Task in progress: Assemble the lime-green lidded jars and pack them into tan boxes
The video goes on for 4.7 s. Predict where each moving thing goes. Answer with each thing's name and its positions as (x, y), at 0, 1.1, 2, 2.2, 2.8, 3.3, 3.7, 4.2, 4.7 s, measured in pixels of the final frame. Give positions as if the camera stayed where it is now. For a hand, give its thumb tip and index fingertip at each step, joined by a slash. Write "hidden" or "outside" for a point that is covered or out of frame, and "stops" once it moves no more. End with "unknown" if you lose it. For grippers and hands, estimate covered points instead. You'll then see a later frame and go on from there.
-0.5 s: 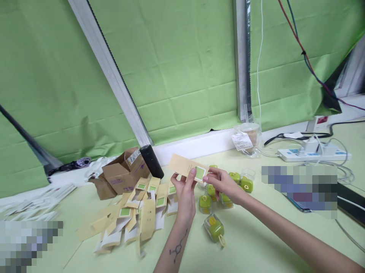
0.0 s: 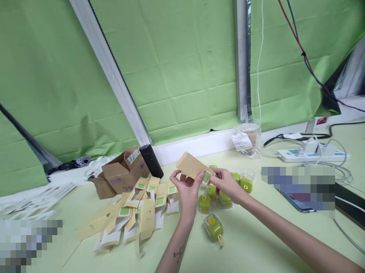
tan box with green label: (194, 168) (182, 174) (173, 215) stops
lime-green jar lid: (216, 231) (216, 231) (238, 229) (230, 225) (235, 231) (241, 216) (227, 223) (217, 213) (216, 215)
clear jar body: (210, 221) (210, 221) (227, 230) (223, 227) (234, 241) (234, 236) (237, 241) stops
white round insert: hidden hidden hidden hidden hidden (238, 224) (228, 223) (217, 222) (216, 225)
red-handled screwdriver: hidden hidden hidden hidden hidden hidden hidden (267, 244) (253, 229)
left hand: (200, 173)/(181, 171) (183, 166)/(180, 165) (230, 250)/(227, 207) (232, 241)/(231, 218) (250, 256)/(235, 224) (247, 254)/(226, 211) (232, 225)/(227, 210) (210, 207)/(218, 214) (214, 212)/(215, 217)
right hand: (208, 180)/(200, 179) (198, 192)/(194, 184) (242, 242)/(227, 217) (240, 228)/(237, 224) (241, 224)/(239, 227) (244, 205)/(245, 209) (240, 208)/(233, 210) (251, 241)/(247, 245) (252, 233)/(246, 235)

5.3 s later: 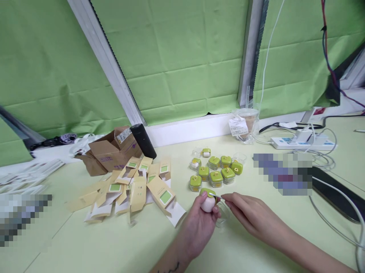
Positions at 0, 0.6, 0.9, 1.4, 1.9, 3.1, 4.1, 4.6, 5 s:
lime-green jar lid: (208, 195) (210, 197) (213, 198) (213, 198) (210, 194) (224, 200) (228, 206) (210, 194) (216, 201)
white round insert: (208, 204) (214, 209) (216, 210) (217, 209) (214, 202) hidden hidden (226, 215) (226, 215)
red-handled screwdriver: (220, 199) hidden hidden hidden (240, 196) (238, 205) (242, 205) (244, 218) (245, 228)
left hand: (206, 192)/(208, 195) (215, 201)/(216, 202) (217, 206)/(215, 203) (216, 208)/(213, 211) (222, 204)/(210, 183) (229, 211)/(218, 190) (234, 221)/(221, 199) (214, 201)/(207, 185) (220, 210)/(216, 191)
right hand: (231, 206)/(222, 205) (232, 205)/(215, 193) (229, 212)/(211, 193) (231, 212)/(218, 191) (229, 197)/(222, 187) (226, 206)/(231, 217) (229, 212)/(244, 216) (237, 204)/(235, 207) (237, 207)/(234, 213)

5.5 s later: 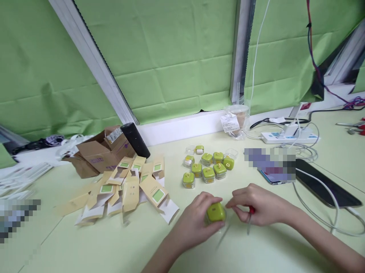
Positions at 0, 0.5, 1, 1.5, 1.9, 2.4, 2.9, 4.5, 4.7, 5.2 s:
lime-green jar lid: (216, 212) (160, 230) (153, 218) (145, 208) stops
clear jar body: (217, 223) (160, 237) (155, 226) (150, 215) stops
red-handled screwdriver: (251, 214) (236, 179) (233, 176) (229, 197) (234, 186) (214, 195) hidden (232, 194) (222, 196) (232, 197)
lime-green jar lid: (220, 168) (220, 168) (222, 181) (214, 201) (218, 194) (203, 190) (202, 197) (188, 188) (190, 184) (199, 190)
clear jar body: (220, 175) (220, 175) (222, 189) (211, 209) stops
white round insert: hidden hidden hidden hidden (220, 204) (201, 200) (208, 208) (216, 196) (213, 202) (210, 206)
left hand: (222, 226)/(222, 202) (166, 237)/(164, 216) (170, 213)/(155, 196) (223, 218)/(215, 198) (216, 194)/(211, 182) (199, 187)/(203, 187) (211, 199)/(210, 197) (184, 184)/(192, 180) (193, 184)/(188, 175) (197, 188)/(201, 184)
right hand: (241, 210)/(228, 214) (226, 176)/(220, 170) (221, 176)/(222, 181) (218, 192)/(216, 196) (221, 181)/(222, 189) (221, 200)/(219, 206) (228, 205)/(207, 191) (214, 202)/(220, 196) (218, 209)/(215, 201) (216, 201)/(217, 201)

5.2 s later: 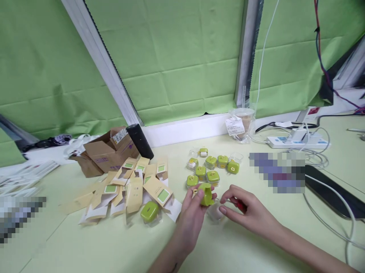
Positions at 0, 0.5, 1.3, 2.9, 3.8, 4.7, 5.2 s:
red-handled screwdriver: (238, 202) (242, 213) (234, 221) (222, 174) (246, 188) (220, 195) (225, 196)
lime-green jar lid: (205, 194) (222, 207) (202, 191) (136, 231) (136, 226) stops
clear jar body: (216, 214) (216, 214) (216, 214) (140, 240) (142, 235) stops
lime-green jar lid: (213, 176) (213, 176) (213, 176) (212, 176) (227, 192) (206, 193) (211, 198)
clear jar body: (213, 183) (213, 183) (213, 183) (213, 183) hidden (226, 210) (226, 210)
white round insert: hidden hidden hidden hidden (225, 200) (211, 201) (217, 207)
left hand: (203, 192)/(206, 188) (231, 222)/(216, 203) (208, 196)/(199, 182) (138, 235)/(128, 218) unknown
right hand: (222, 206)/(223, 206) (227, 214)/(231, 221) (232, 204)/(227, 210) (215, 176)/(212, 172) (231, 185)/(229, 186) (226, 207)/(229, 214) (227, 200)/(220, 198)

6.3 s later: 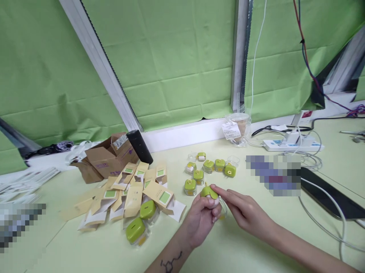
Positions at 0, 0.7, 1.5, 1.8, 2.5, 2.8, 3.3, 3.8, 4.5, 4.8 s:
red-handled screwdriver: hidden (216, 196) hidden hidden (234, 197) (226, 200) (235, 201) (239, 197) (239, 194) (232, 202)
lime-green jar lid: (209, 193) (205, 193) (210, 193) (213, 186) (202, 187) (198, 187) (220, 197) (224, 199) (213, 192) (209, 192)
white round insert: (214, 202) (207, 202) (212, 204) (215, 196) (217, 196) (218, 204) hidden hidden (219, 208) (219, 208)
left hand: (214, 201)/(209, 201) (204, 191)/(211, 195) (215, 199)/(214, 197) (217, 197)/(215, 195) unknown
right hand: (229, 202)/(212, 186) (225, 204)/(212, 192) (230, 205)/(211, 191) (231, 200)/(215, 184) (218, 202)/(217, 198) (223, 208)/(216, 199) (221, 201)/(233, 211) (226, 204)/(234, 205) (226, 195)/(227, 197) (230, 207)/(229, 209)

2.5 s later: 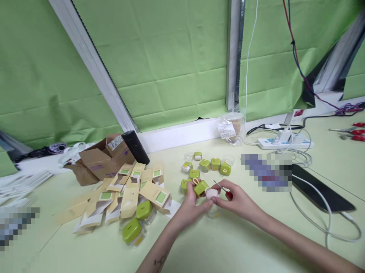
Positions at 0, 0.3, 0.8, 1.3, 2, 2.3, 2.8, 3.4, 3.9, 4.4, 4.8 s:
tan box with green label: (156, 195) (156, 195) (156, 195) (156, 195) (156, 195) (156, 195) (156, 195) (156, 195) (148, 186) (151, 184) (151, 184)
red-handled screwdriver: (228, 195) (221, 198) (229, 199) (233, 195) (233, 191) (227, 200) (238, 181) hidden hidden hidden hidden
lime-green jar lid: (197, 186) (193, 186) (215, 195) (218, 197) (208, 191) (204, 191) (216, 200) (190, 206) (180, 201) (188, 201) (194, 201)
clear jar body: (214, 211) (214, 211) (214, 211) (214, 211) (214, 211) (214, 211) (214, 210) (186, 214) (177, 208) (175, 201) (176, 203)
white round insert: (212, 194) (213, 202) hidden hidden (214, 206) (214, 206) (214, 206) (214, 206) (214, 206) (214, 206) hidden
lime-green jar lid: (225, 169) (225, 169) (225, 169) (225, 169) (225, 169) (225, 169) (225, 169) (225, 169) (224, 172) (218, 202) (221, 199)
right hand: (213, 200)/(212, 196) (218, 206)/(211, 197) (216, 199)/(227, 209) (220, 202)/(228, 203) (221, 194)/(221, 195) (225, 205)/(224, 207) (232, 185)/(227, 189) (229, 171)/(227, 166) (226, 171)/(225, 173) (218, 192)/(219, 193) (223, 191)/(224, 193)

